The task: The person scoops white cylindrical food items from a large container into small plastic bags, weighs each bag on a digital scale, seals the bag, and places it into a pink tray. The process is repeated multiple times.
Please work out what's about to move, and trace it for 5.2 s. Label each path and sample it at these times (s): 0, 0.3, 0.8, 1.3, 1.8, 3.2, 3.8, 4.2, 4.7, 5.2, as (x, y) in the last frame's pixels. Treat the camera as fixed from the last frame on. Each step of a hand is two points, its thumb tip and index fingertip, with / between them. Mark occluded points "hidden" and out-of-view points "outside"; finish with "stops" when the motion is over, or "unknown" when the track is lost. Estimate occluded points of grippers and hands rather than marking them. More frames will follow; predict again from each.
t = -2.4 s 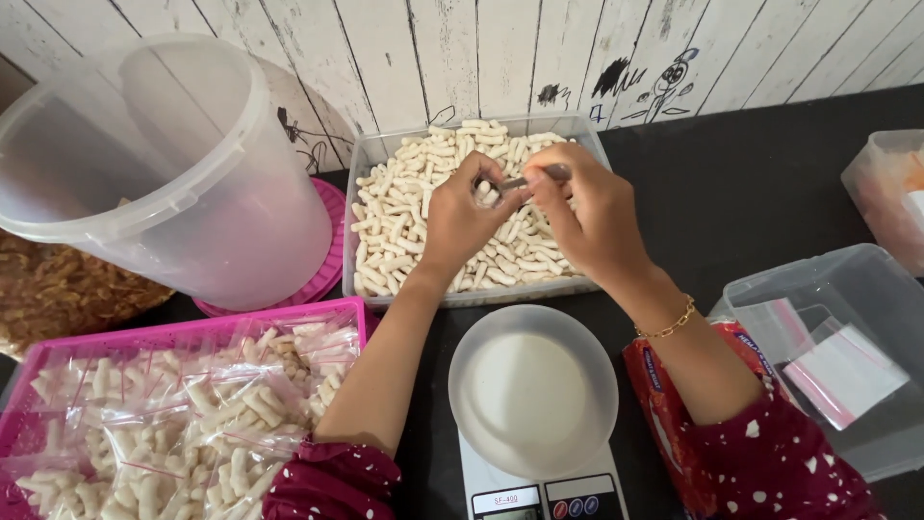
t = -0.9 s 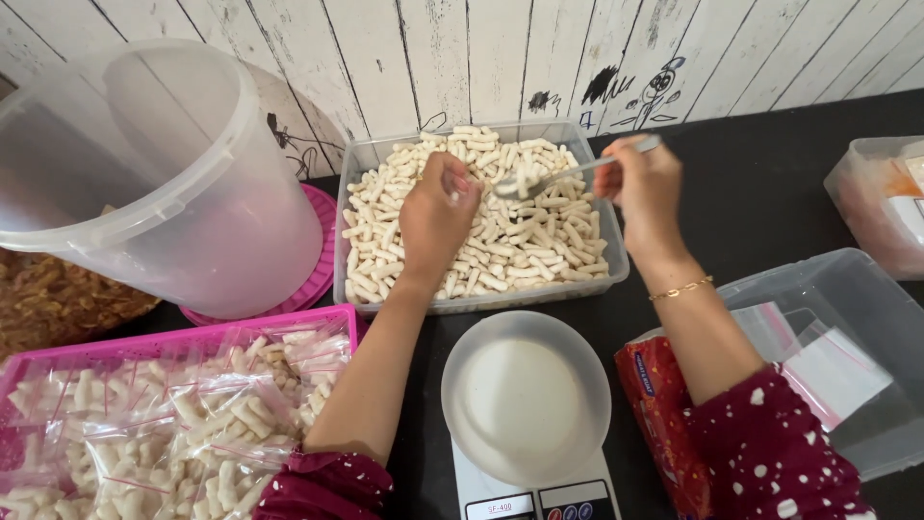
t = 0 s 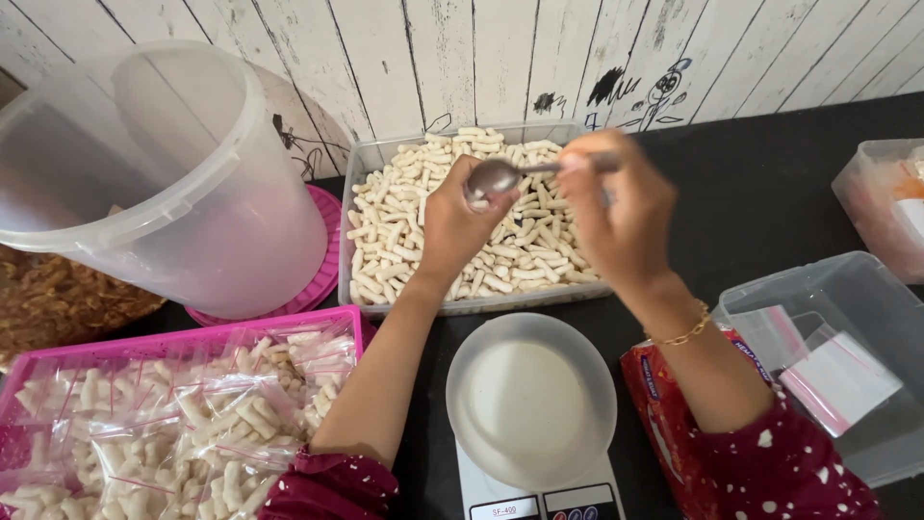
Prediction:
metal spoon: (541, 169) (552, 158) (554, 204) (573, 162) (554, 152) (538, 240) stops
small clear zip bag of white snacks: (479, 199) (474, 193) (461, 192) (455, 190) (476, 192) (510, 235) (492, 491) (526, 474) (522, 438) (514, 452)
left hand: (524, 195)/(496, 178) (512, 190)/(488, 181) (495, 186)/(471, 179) (482, 184)/(460, 175) (517, 195)/(484, 176) (535, 161)/(567, 127) (548, 424)/(597, 312) (556, 430)/(551, 386) (469, 422)/(468, 354) (418, 403)/(420, 351)
right hand: (569, 157)/(560, 163) (592, 138)/(582, 149) (574, 183)/(566, 187) (625, 144)/(614, 147) (595, 138)/(579, 146) (572, 165)/(568, 133) (521, 453)/(512, 438) (552, 440)/(556, 435) (534, 405)/(528, 390) (540, 395)/(533, 378)

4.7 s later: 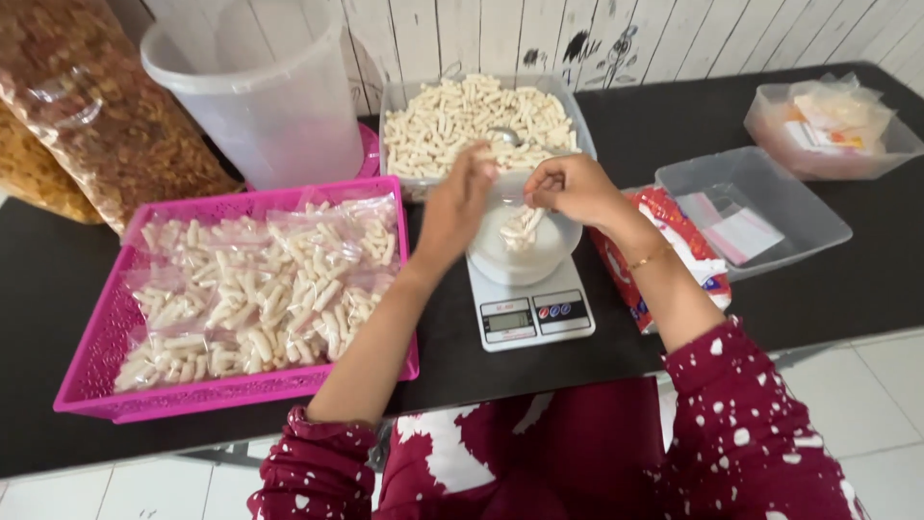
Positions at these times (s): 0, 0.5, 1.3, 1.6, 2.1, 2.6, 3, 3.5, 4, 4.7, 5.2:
small clear zip bag of white snacks: (521, 227) (516, 238) (518, 244) (496, 185) (484, 112) (487, 130) (481, 121) (476, 128) (504, 126) (507, 212) (513, 240)
left hand: (493, 167)/(490, 145) (463, 158)/(462, 138) (481, 176)/(480, 157) (515, 189)/(496, 172) (494, 113)/(489, 103) (496, 128)/(489, 118) (483, 124)/(483, 109) (484, 120)/(477, 117) (499, 103)/(507, 103) (513, 179)/(520, 176) (465, 167)/(461, 154)
right hand: (530, 200)/(526, 193) (533, 190)/(529, 184) (518, 213)/(528, 221) (510, 165)/(515, 166) (531, 102)/(534, 104) (526, 127)/(530, 130) (526, 128)/(529, 134) (523, 129)/(527, 136) (516, 114)/(521, 111) (523, 186)/(522, 165) (518, 200)/(512, 193)

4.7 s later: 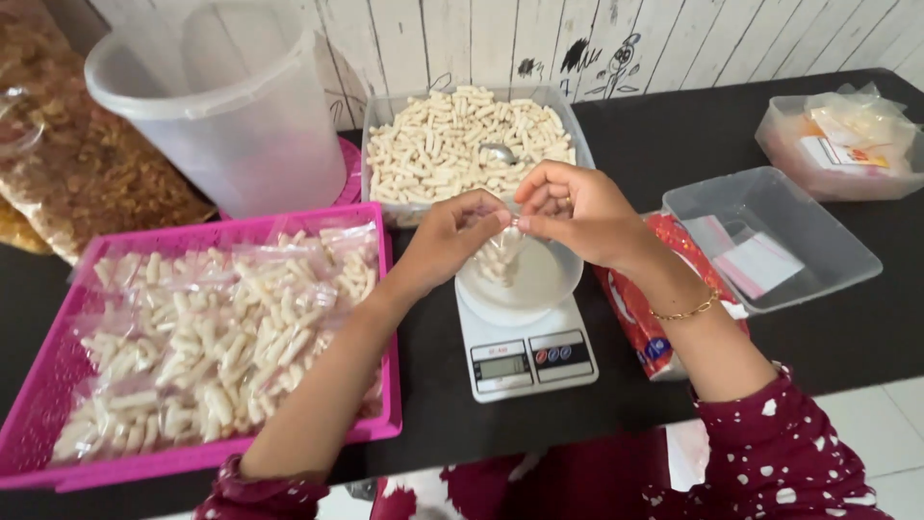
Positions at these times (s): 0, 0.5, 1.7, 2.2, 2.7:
small clear zip bag of white snacks: (501, 253) (508, 277) (500, 263) (504, 270) (412, 284)
left hand: (507, 217)/(515, 213) (453, 203)/(449, 188) (493, 247)/(494, 240) (502, 243)/(503, 236) (407, 250)/(400, 240)
right hand: (520, 227)/(517, 202) (514, 233)/(507, 225) (501, 243)/(505, 233) (509, 246)/(511, 247) (442, 231)/(440, 231)

